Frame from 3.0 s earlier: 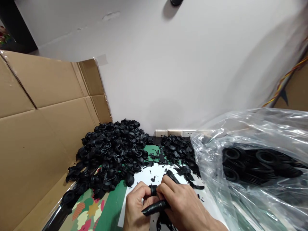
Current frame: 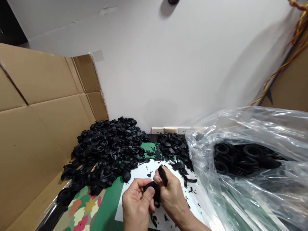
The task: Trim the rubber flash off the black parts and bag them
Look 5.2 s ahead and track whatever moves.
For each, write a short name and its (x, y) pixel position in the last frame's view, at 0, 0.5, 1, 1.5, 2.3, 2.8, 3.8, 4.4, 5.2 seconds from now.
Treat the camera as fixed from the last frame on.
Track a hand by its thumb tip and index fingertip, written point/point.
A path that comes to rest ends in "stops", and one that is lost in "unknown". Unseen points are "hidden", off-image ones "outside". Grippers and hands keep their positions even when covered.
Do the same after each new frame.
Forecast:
black-handled trimming tool: (163, 176) (174, 162) (177, 172) (173, 174) (173, 173) (173, 174) (170, 178) (168, 175) (186, 175)
ribbed black rubber boot: (153, 191) (150, 183) (147, 174) (158, 180) (139, 176) (146, 181) (156, 187) (153, 187) (150, 193)
left hand: (160, 188)/(157, 188) (146, 176)/(147, 175) (140, 170)/(151, 172) (161, 175)/(156, 169) (134, 173)/(137, 166) (142, 172)/(146, 176) (160, 194)/(155, 181) (156, 188)/(153, 186) (153, 192)/(152, 191)
right hand: (159, 171)/(162, 179) (165, 163)/(169, 170) (166, 173)/(163, 172) (161, 181)/(166, 183) (164, 174)/(166, 182) (162, 175)/(161, 178) (157, 183)/(166, 193) (156, 178)/(166, 192) (166, 179)/(170, 185)

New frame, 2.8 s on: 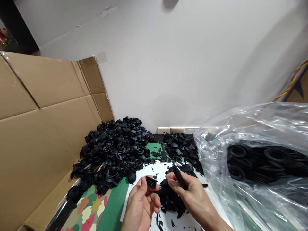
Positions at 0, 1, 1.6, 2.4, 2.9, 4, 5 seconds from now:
black-handled trimming tool: (180, 178) (176, 181) (174, 178) (194, 180) (190, 188) (197, 179) (204, 168)
ribbed black rubber boot: (151, 183) (161, 190) (158, 190) (155, 196) (156, 196) (160, 196) (163, 200)
left hand: (147, 174)/(151, 178) (166, 197)/(160, 183) (162, 191)/(158, 189) (158, 195)/(157, 194) (158, 197)/(159, 196) (165, 196)/(162, 195) (169, 202)/(166, 198)
right hand: (168, 178)/(167, 181) (162, 186)/(172, 197) (161, 181)/(172, 196) (171, 184)/(177, 189) (169, 191)/(167, 188) (176, 182)/(175, 181) (183, 168)/(182, 171)

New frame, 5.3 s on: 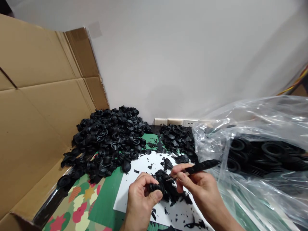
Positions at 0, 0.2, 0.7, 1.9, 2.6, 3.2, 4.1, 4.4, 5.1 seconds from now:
black-handled trimming tool: (197, 168) (195, 173) (190, 180) (187, 177) (192, 163) (194, 169) (185, 216) (196, 166) (191, 172)
ribbed black rubber boot: (155, 189) (156, 189) (157, 191) (157, 192) (156, 194) (156, 190) (153, 195) (158, 196) (155, 189)
left hand: (161, 191)/(159, 187) (161, 191)/(159, 187) (165, 193)/(161, 190) (165, 193)/(161, 192) (165, 200)/(164, 198) (160, 195)/(159, 190) (166, 195)/(160, 202) (166, 203)/(164, 200) (162, 193)/(158, 187)
right hand: (176, 171)/(172, 172) (174, 178)/(171, 177) (167, 185)/(164, 184) (167, 185)/(165, 184) (176, 161)/(173, 164) (175, 173)/(172, 174) (168, 197)/(160, 204) (177, 164)/(175, 166) (173, 178)/(169, 179)

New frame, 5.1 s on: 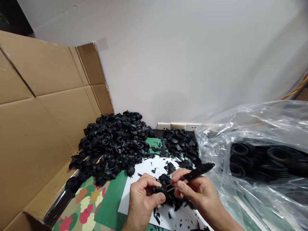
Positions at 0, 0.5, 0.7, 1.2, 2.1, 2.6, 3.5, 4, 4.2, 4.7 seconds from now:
black-handled trimming tool: (194, 175) (194, 170) (198, 172) (181, 172) (184, 167) (183, 164) (181, 167) stops
ribbed black rubber boot: (159, 191) (160, 182) (161, 180) (158, 170) (169, 176) (170, 177) (168, 178) stops
left hand: (166, 195)/(162, 189) (164, 188)/(159, 178) (165, 184)/(158, 173) (155, 159)/(161, 172) (172, 185)/(170, 169) (172, 187)/(171, 172) (171, 185)/(168, 170) stops
right hand: (176, 180)/(173, 182) (179, 176)/(176, 181) (180, 175)/(176, 179) (173, 175)/(169, 174) (173, 170)/(179, 183) (176, 165)/(181, 184) (173, 170)/(177, 183) stops

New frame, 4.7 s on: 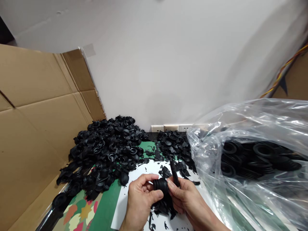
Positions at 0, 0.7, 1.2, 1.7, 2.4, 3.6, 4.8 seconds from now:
black-handled trimming tool: (174, 174) (173, 172) (178, 175) (171, 175) (178, 181) hidden hidden
ribbed black rubber boot: (161, 186) (156, 182) (153, 181) (159, 175) (162, 180) hidden (175, 223)
left hand: (164, 194)/(160, 178) (158, 181)/(155, 172) (151, 173)/(156, 182) (156, 170)/(162, 179) (160, 174)/(165, 185) (139, 173)/(141, 173) outside/(179, 214)
right hand: (166, 177)/(171, 189) (166, 176)/(166, 186) (166, 178)/(165, 180) (169, 184)/(164, 181) (169, 187)/(166, 183) unknown

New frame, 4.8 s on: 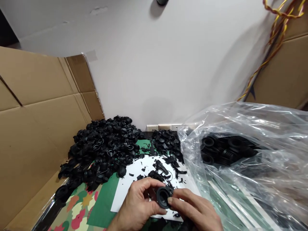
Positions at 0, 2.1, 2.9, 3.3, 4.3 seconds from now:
black-handled trimming tool: hidden (160, 140) (111, 178) (134, 174) (167, 162)
heap of black rubber trimmings: (156, 180) (157, 157) (155, 157) stops
bunch of untrimmed black rubber parts: (91, 176) (89, 183) (97, 179) (115, 173) (118, 159)
left hand: (168, 208)/(167, 191) (83, 179)/(84, 175) (84, 189)/(90, 178) (110, 188)/(114, 178) (117, 126)/(113, 124)
right hand: (177, 205)/(165, 200) (159, 140)/(156, 141) (120, 175)/(113, 167) (139, 169)/(129, 161) (157, 162)/(154, 162)

